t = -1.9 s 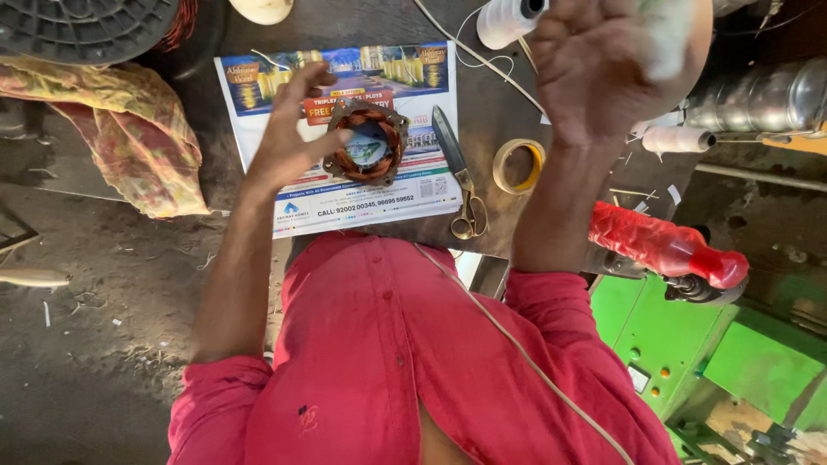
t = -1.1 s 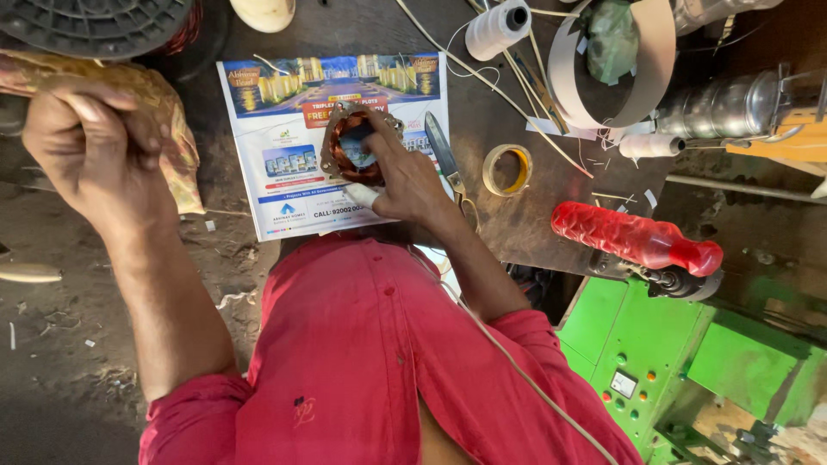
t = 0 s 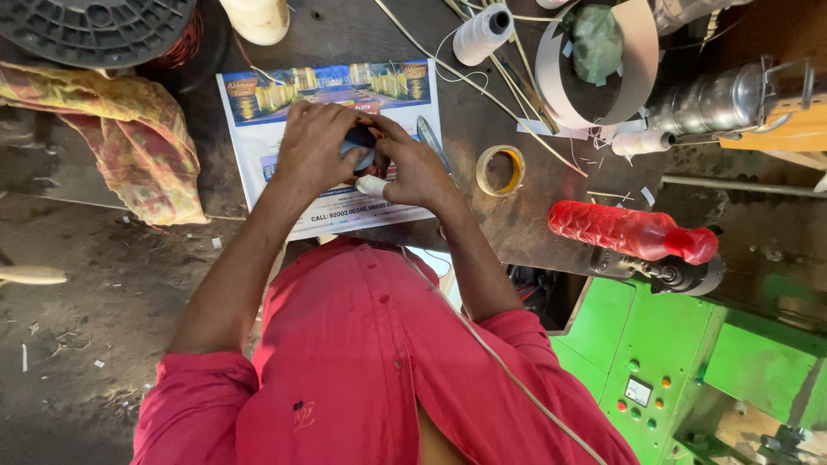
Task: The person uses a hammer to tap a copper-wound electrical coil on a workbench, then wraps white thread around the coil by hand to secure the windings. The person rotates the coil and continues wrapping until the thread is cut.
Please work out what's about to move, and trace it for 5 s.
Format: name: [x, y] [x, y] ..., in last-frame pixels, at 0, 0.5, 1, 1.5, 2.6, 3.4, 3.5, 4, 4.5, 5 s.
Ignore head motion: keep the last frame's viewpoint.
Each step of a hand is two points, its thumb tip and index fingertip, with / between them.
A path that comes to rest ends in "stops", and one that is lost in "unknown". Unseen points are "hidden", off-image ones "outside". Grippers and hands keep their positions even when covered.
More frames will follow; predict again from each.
left hand: [357, 156]/[359, 116] [354, 158]/[355, 116] [353, 159]/[355, 117] [314, 127]/[315, 129] [343, 270]/[342, 266] [330, 260]/[325, 252] [315, 255]/[309, 246] [338, 186]/[312, 152] [345, 138]/[353, 125] [336, 140]/[353, 131]
right hand: [369, 183]/[389, 171] [366, 183]/[390, 174] [368, 179]/[389, 164] [461, 139]/[438, 141] [471, 133]/[433, 146] [477, 128]/[435, 129] [477, 129]/[445, 127] [430, 97]/[395, 92] [427, 128]/[395, 120] [422, 132]/[394, 123]

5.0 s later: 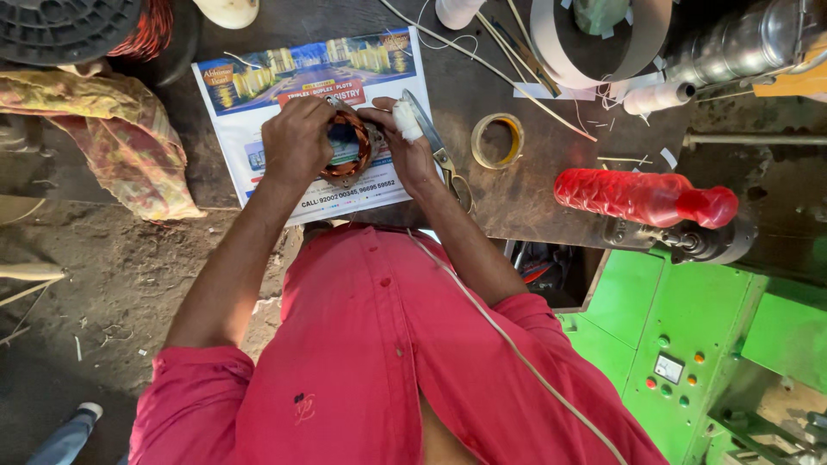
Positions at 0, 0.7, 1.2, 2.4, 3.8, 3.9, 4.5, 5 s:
left hand: [316, 125]/[331, 115] [335, 126]/[335, 111] [333, 171]/[338, 172] [330, 172]/[339, 173] [349, 183]/[357, 158] [348, 183]/[357, 159] [351, 174]/[354, 165] [348, 175]/[355, 160]
right hand: [405, 109]/[378, 103] [410, 114]/[389, 105] [442, 151]/[435, 138] [433, 161]/[425, 146] [383, 223]/[375, 195] [382, 224]/[375, 195] [387, 222]/[386, 197] [387, 220]/[387, 195]

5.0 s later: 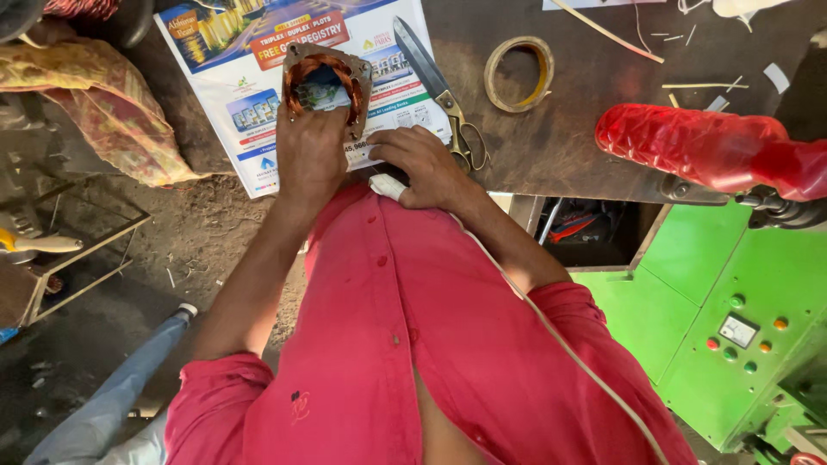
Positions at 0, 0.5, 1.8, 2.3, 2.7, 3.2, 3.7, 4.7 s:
copper-wound stator coil: [326, 89] [321, 97] [308, 94] [314, 83] [329, 82] stops
left hand: [336, 133]/[342, 115] [311, 192]/[321, 181] [301, 171]/[306, 153] [342, 145]/[329, 123] [357, 122]/[340, 117] [352, 114]/[338, 109] [352, 129]/[340, 110] [354, 110]/[342, 111]
right hand: [377, 185]/[374, 157] [349, 151]/[357, 83] [403, 198]/[409, 180] [457, 245]/[457, 213] [462, 192]/[474, 149] [451, 182]/[454, 139] [378, 187]/[376, 146] [365, 223]/[355, 185]

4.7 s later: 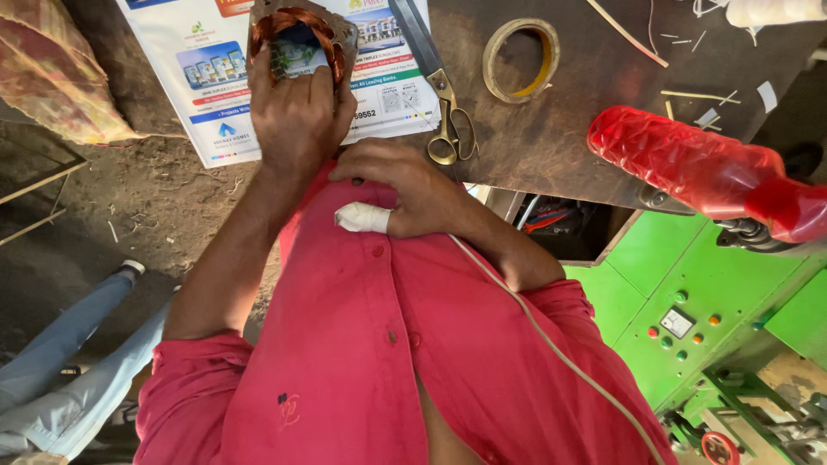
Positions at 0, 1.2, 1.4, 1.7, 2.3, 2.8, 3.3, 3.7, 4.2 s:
copper-wound stator coil: [302, 48] [297, 47] [298, 47] [298, 48] [281, 70] [299, 56] [300, 56] [306, 58] [308, 54]
left hand: [336, 83]/[322, 82] [345, 82]/[323, 74] [341, 80]/[327, 84] [334, 86]/[331, 84] [268, 46]/[252, 11] [283, 36]/[282, 18] [295, 34]/[292, 7] [291, 33]/[297, 0] [315, 42]/outside
right hand: [343, 222]/[335, 178] [420, 204]/[418, 165] [527, 219]/[530, 170] [594, 255]/[593, 160] [295, 142]/[276, 78] [298, 146]/[287, 82] [297, 144]/[291, 85] [297, 143]/[296, 86] [316, 143]/[305, 80]

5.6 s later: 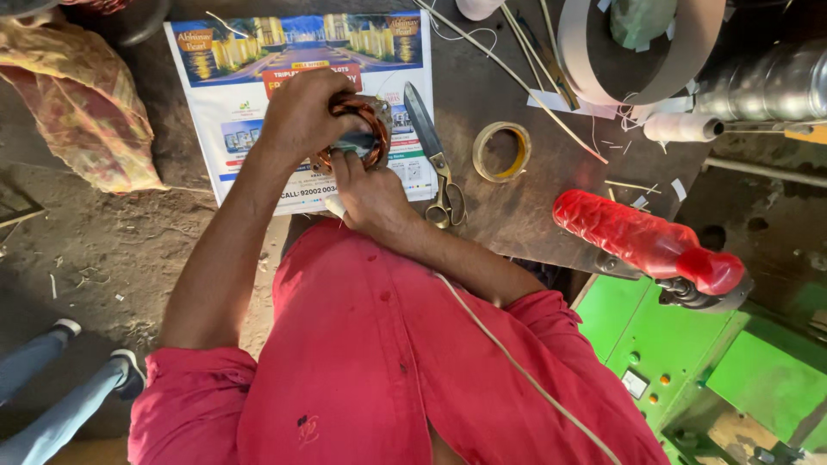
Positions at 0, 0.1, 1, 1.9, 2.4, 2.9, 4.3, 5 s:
copper-wound stator coil: [351, 132] [353, 134] [355, 128] [371, 125] [379, 119] [372, 127] stops
left hand: [361, 123]/[350, 100] [357, 126]/[348, 98] [374, 126]/[355, 95] [383, 114]/[357, 88] [393, 113]/[391, 91] [380, 113]/[363, 96] [197, 231]/[213, 255] [357, 185]/[322, 164]
right hand: [342, 202]/[342, 155] [349, 200]/[341, 153] [335, 188]/[345, 148] [377, 186]/[368, 147] [367, 187]/[369, 143] [374, 206]/[367, 151] [361, 184]/[363, 153] [427, 244]/[424, 234]

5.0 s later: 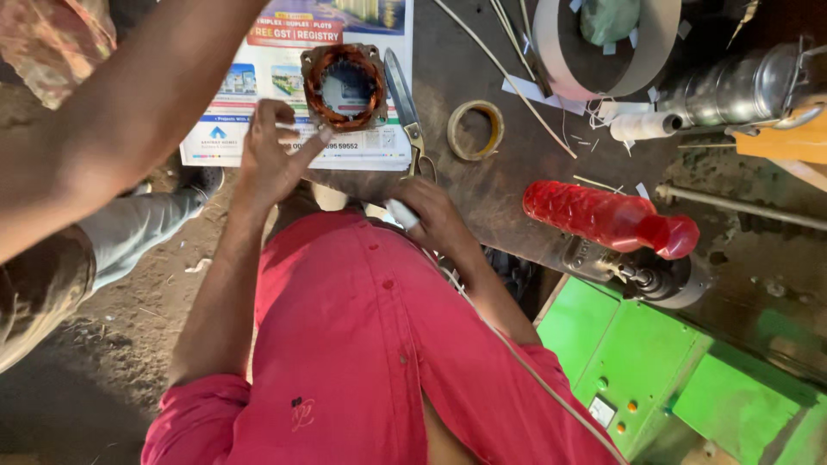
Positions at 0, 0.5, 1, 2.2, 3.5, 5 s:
copper-wound stator coil: [345, 88] [345, 88] [345, 88] [338, 81] [319, 70] [320, 59]
left hand: [325, 135]/[292, 111] [236, 232]/[247, 246] [324, 154]/[313, 121] [332, 126]/[336, 114] [302, 166]/[307, 158] [156, 109]/[207, 133]
right hand: [392, 205]/[390, 194] [498, 273]/[489, 261] [355, 186]/[349, 162] [347, 189]/[352, 159] [333, 116]/[343, 89] [487, 182]/[484, 171]

